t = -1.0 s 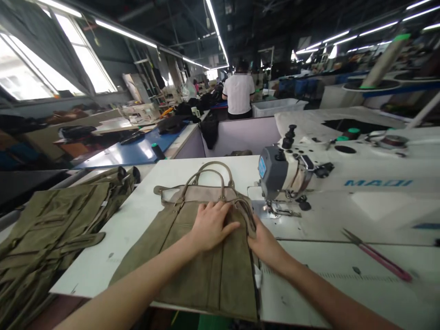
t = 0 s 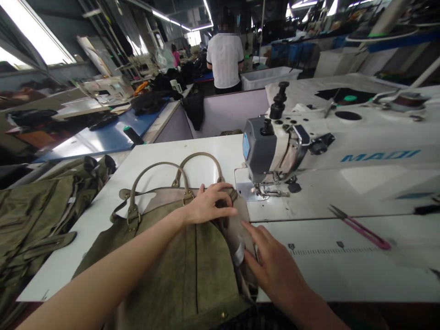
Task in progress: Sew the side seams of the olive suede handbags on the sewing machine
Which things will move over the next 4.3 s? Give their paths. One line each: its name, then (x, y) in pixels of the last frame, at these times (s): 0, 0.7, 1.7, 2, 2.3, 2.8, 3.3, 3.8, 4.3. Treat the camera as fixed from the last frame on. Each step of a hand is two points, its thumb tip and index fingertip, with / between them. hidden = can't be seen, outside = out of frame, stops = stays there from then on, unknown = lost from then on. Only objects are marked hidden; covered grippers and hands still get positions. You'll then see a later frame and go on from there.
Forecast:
olive suede handbag: (175, 261) (173, 263) (174, 262) (174, 260) (174, 261) (174, 264) (166, 279) (195, 248) (198, 242)
left hand: (231, 210)/(229, 210) (234, 202)/(240, 189) (238, 199)/(235, 193) (237, 199)/(236, 194) (238, 200)/(235, 194) (238, 199)/(233, 194) (236, 213)/(232, 207) (243, 184)/(241, 180) (252, 189)/(249, 186)
right hand: (248, 249)/(240, 223) (250, 254)/(235, 251) (247, 252)/(237, 252) (247, 255)/(236, 255) (253, 268)/(237, 261) (243, 299)/(235, 270) (248, 298)/(235, 296) (266, 238)/(254, 242) (276, 247)/(260, 249)

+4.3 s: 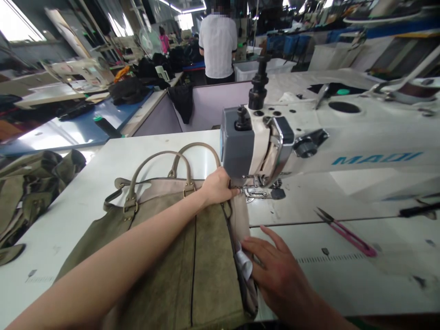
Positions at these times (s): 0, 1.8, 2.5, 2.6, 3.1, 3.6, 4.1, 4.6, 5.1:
olive suede handbag: (168, 257) (154, 267) (167, 253) (167, 253) (174, 248) (168, 248) (166, 249) (173, 254) (178, 230)
left hand: (237, 191)/(234, 187) outside (208, 301)/(222, 291) (206, 278)/(238, 249) (183, 253)/(219, 218) (216, 255)/(229, 248) (225, 240)/(231, 230) (227, 262)/(248, 248) (234, 233)/(241, 226)
right hand: (256, 262)/(239, 263) (269, 328)/(238, 318) outside/(231, 324) outside/(229, 329) (245, 329)/outside (254, 320)/(234, 306) (254, 315)/(234, 306) (267, 306)/(251, 300) (262, 264)/(248, 264)

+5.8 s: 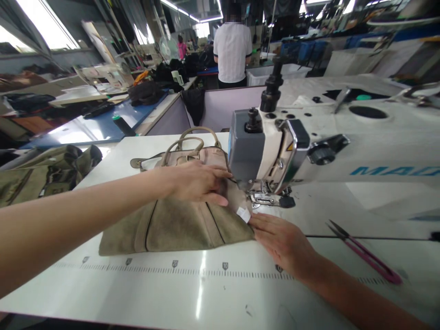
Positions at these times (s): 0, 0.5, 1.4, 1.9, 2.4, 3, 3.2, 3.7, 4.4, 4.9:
olive suede handbag: (180, 204) (166, 237) (178, 256) (181, 236) (175, 249) (172, 263) (171, 243) (174, 242) (172, 252) (178, 235)
left hand: (227, 196)/(213, 193) outside (207, 244)/(241, 224) (210, 208)/(242, 199) outside/(226, 326) outside/(227, 308) outside (226, 251)/(261, 247) (229, 250)/(252, 232) (232, 233)/(252, 214)
right hand: (258, 232)/(247, 236) (252, 253)/(238, 247) (260, 259)/(242, 255) (263, 232)/(241, 222) (256, 322)/(237, 323) outside (232, 329)/outside (227, 324)/(209, 324) outside (262, 303)/(242, 297)

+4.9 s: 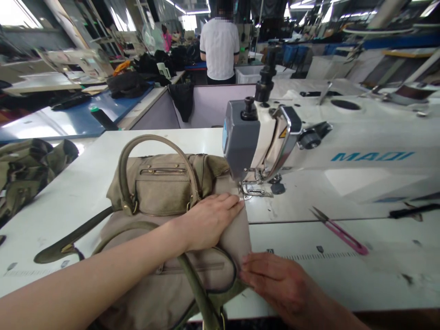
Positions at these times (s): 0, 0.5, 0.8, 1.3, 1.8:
olive suede handbag: (172, 229) (175, 221) (172, 228) (173, 218) (176, 204)
left hand: (226, 224)/(245, 205) (237, 250)/(241, 232) (231, 312)/(234, 265) (205, 272)/(233, 253) (208, 240)/(234, 230)
right hand: (256, 285)/(238, 282) (258, 263)/(244, 262) (262, 267)/(246, 259) (250, 268)/(236, 263) (252, 245)/(236, 234)

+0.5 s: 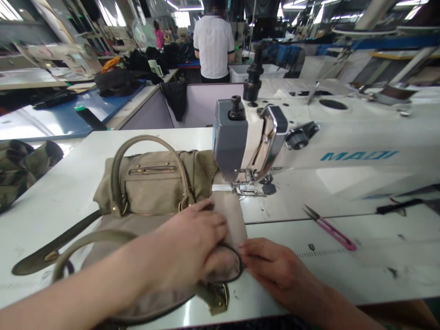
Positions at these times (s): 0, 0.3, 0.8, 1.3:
olive suede handbag: (165, 225) (163, 231) (163, 222) (167, 206)
left hand: (230, 252)/(234, 232) (224, 315)/(227, 266) (197, 275)/(226, 254) (200, 242)/(227, 231)
right hand: (251, 264)/(237, 263) (255, 268)/(239, 260) (243, 270)/(229, 264) (245, 245)/(230, 234)

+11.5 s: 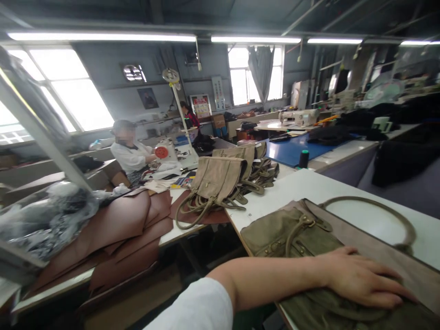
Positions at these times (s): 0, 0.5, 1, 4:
olive suede handbag: (323, 252) (329, 262) (337, 276) hidden

